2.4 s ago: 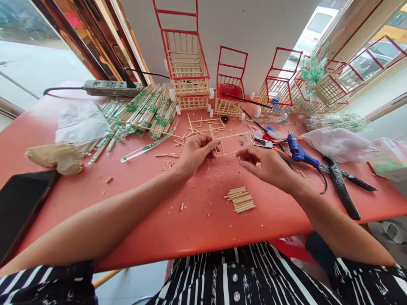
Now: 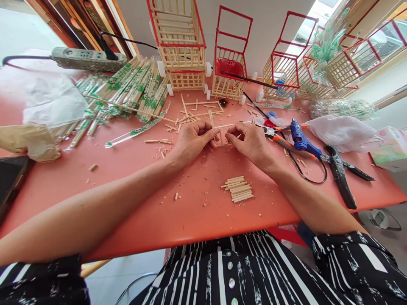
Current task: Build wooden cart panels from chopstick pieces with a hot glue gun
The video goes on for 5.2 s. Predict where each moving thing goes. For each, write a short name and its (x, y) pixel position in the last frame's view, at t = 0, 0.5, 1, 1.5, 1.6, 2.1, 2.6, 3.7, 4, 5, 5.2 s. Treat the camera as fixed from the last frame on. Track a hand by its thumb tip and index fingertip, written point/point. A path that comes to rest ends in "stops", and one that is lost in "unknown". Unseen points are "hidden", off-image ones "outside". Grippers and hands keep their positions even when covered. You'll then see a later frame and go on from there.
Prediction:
right hand: (227, 135)/(226, 139) (227, 135)/(226, 139) (227, 135)/(226, 139) (227, 135)/(226, 139) (227, 136)/(225, 139) (227, 135)/(226, 139) (227, 135)/(226, 139) (226, 135)/(226, 139) (226, 135)/(227, 138) (225, 143)/(227, 145) (230, 142)/(227, 145)

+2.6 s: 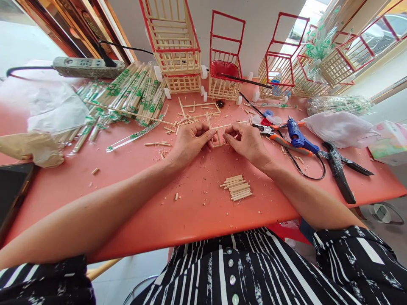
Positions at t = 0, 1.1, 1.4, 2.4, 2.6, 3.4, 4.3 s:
rectangular wooden stick frame: (228, 135) (227, 134) (228, 134) (228, 135) (228, 135) (220, 118) (219, 131)
short wooden stick: (218, 137) (218, 137) (218, 138) (218, 137) (218, 137) (209, 123) (213, 135)
left hand: (219, 130)/(215, 138) (221, 130)/(214, 138) (218, 131)/(215, 138) (219, 131)/(214, 139) (220, 131)/(215, 139) (209, 115)/(204, 124) (208, 124)/(201, 131)
right hand: (224, 135)/(223, 139) (223, 135)/(223, 139) (223, 135)/(224, 138) (223, 143)/(224, 145) (227, 142)/(224, 145) (224, 133)/(222, 136) (232, 127)/(236, 130)

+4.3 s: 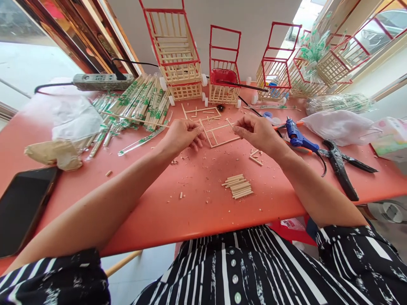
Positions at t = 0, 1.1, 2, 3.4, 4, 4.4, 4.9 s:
short wooden stick: hidden hidden hidden hidden (231, 150) (226, 147) (216, 135)
right hand: (232, 129)/(235, 132) (233, 130)/(235, 132) (216, 145)/(219, 147) (221, 141)/(234, 157) (304, 137)/(305, 127) (297, 146)/(298, 128) (292, 146)/(299, 138)

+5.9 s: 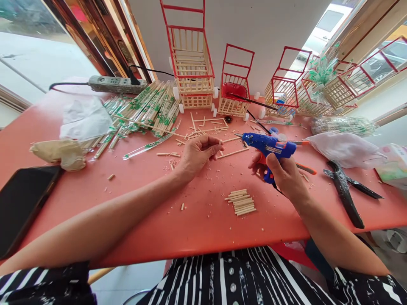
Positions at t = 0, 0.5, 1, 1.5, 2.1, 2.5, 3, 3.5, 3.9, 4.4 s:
blue hot glue gun: (268, 149) (261, 155) (261, 155) (259, 154) (258, 156) (260, 154) (261, 158) (259, 162) (257, 165) (255, 165)
short wooden stick: (221, 143) (223, 145) (224, 145) (224, 145) (222, 145) (220, 144) (221, 145) (215, 138) stops
left hand: (227, 147)/(220, 146) (227, 148)/(226, 149) (227, 148)/(225, 150) (226, 148)/(226, 149) (229, 148)/(224, 150) (226, 145)/(219, 145) (229, 145)/(220, 145) (220, 134)/(213, 137) (216, 134)/(214, 136) (220, 134)/(213, 138)
right hand: (267, 152)/(255, 165) (261, 159)/(253, 171) (260, 158)/(255, 172) (258, 158)/(256, 174) (258, 158)/(255, 171) (257, 158)/(257, 172) (255, 163)/(256, 174) (244, 170)/(250, 171) (242, 171)/(245, 171) (241, 171)/(249, 173)

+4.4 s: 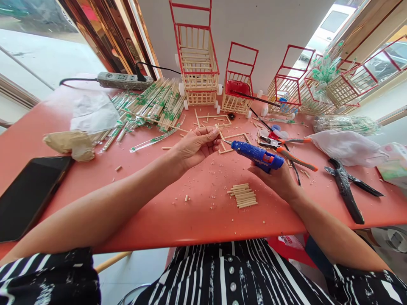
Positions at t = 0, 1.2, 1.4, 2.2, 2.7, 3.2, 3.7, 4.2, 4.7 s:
blue hot glue gun: (258, 156) (259, 155) (259, 156) (266, 148) (311, 150) (304, 153) stops
short wooden stick: (220, 132) (220, 133) (220, 133) (221, 134) (222, 136) (225, 141) (235, 151) (237, 156) (238, 158)
left hand: (224, 129)/(218, 133) (222, 129)/(217, 132) (221, 129)/(216, 132) (228, 131)/(219, 137) (231, 135)/(219, 140) (232, 139)/(222, 141) (242, 150)/(231, 153) (244, 157)/(235, 158) (247, 163)/(237, 161)
right hand: (244, 165)/(252, 168) (244, 163)/(253, 167) (243, 164)/(254, 168) (256, 157)/(265, 151) (306, 158)/(310, 150) (310, 164)/(312, 143) (238, 152)/(235, 159) (236, 160)/(240, 164) (236, 164)/(239, 167)

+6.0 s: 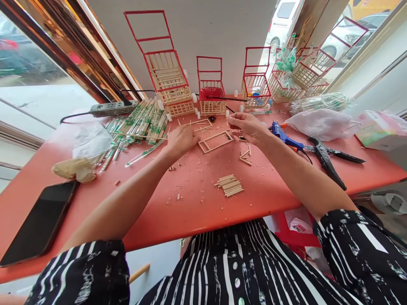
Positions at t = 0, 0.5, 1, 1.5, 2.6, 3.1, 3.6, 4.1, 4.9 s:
rectangular wooden stick frame: (216, 141) (214, 139) (211, 135) (214, 129) (211, 132) (212, 133) (213, 136) stops
short wooden stick: (207, 146) (206, 142) (204, 141) (205, 136) (207, 136) (207, 138) (207, 140) (208, 142) (209, 143)
short wooden stick: (227, 118) (221, 122) (221, 120) (227, 114) (215, 133) (214, 134) (214, 137) (214, 139) (215, 141)
left hand: (198, 139)/(194, 141) (200, 139)/(196, 143) (192, 135)/(192, 136) (196, 129)/(195, 133) (206, 128)/(201, 135) (204, 129)/(202, 135) (205, 132)/(202, 137) (206, 135)/(203, 139) (209, 135)/(205, 140)
right hand: (219, 119)/(229, 122) (213, 123)/(223, 126) (219, 123)/(225, 126) (225, 116)/(230, 120) (214, 135)/(218, 137) (214, 137)/(217, 140) (215, 140)/(217, 142) stops

